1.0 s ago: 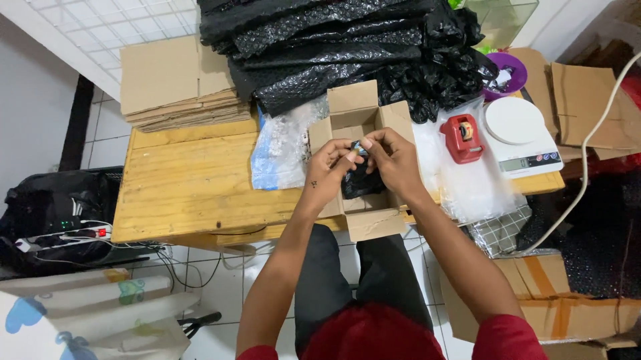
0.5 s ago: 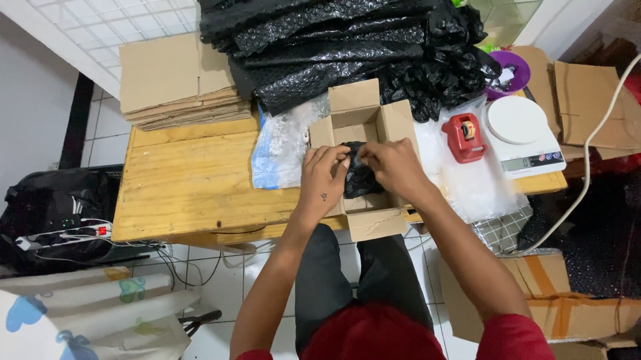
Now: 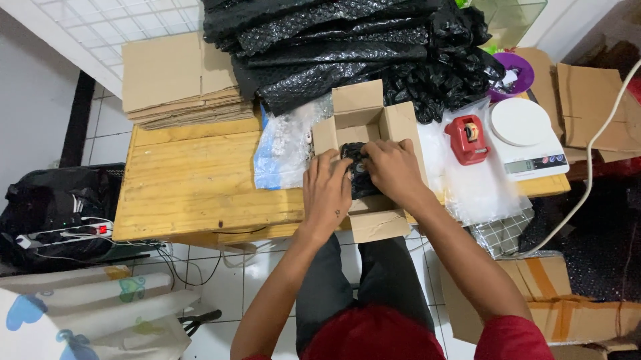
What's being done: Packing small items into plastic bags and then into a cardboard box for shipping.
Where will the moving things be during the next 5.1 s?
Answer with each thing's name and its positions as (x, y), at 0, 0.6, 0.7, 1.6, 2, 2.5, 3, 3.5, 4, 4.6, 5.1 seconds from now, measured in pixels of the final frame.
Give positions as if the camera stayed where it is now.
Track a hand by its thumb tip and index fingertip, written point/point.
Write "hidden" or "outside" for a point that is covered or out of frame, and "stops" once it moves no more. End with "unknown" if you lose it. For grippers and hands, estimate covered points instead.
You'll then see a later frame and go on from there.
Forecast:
left hand: (345, 175)/(351, 162) (343, 199)/(333, 176) (334, 195)/(329, 172) (326, 142)/(331, 134) (315, 144)/(308, 105) (303, 150)/(323, 132) (332, 162)/(331, 149) (336, 169)/(337, 158) (335, 162)/(340, 157) (345, 164)/(344, 149) (370, 166)/(362, 141)
right hand: (366, 160)/(366, 157) (379, 121)/(375, 100) (386, 118)/(384, 99) (445, 150)/(443, 155) (440, 153)/(442, 149) (423, 141)/(399, 136) (408, 154)/(398, 146) (376, 225)/(373, 192) (379, 171)/(382, 163) (380, 175)/(391, 156) (415, 165)/(442, 127)

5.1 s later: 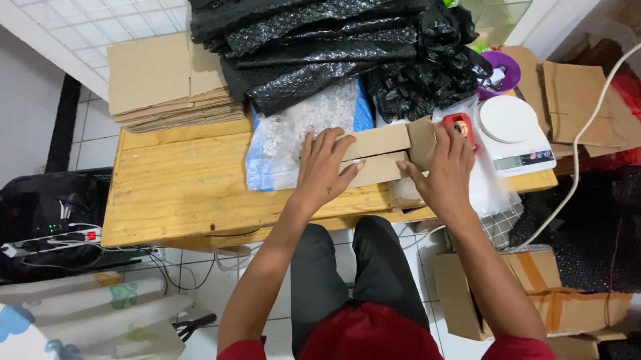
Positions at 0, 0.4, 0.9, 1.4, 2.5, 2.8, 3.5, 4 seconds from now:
small brown cardboard box: (369, 156) (364, 152) (363, 153) (362, 154) (355, 160) (355, 170) (353, 177) (357, 178)
left hand: (362, 165)/(353, 141) (366, 149)/(365, 136) (367, 122)/(361, 131) (370, 149)/(358, 109) (320, 153)/(315, 142) (317, 163)/(314, 151) stops
right hand: (406, 164)/(433, 126) (407, 163)/(418, 131) (412, 163)/(408, 141) (396, 167)/(388, 152) (398, 128)/(393, 122) (399, 136)/(395, 129) (395, 144)/(392, 140) (378, 82)/(380, 75)

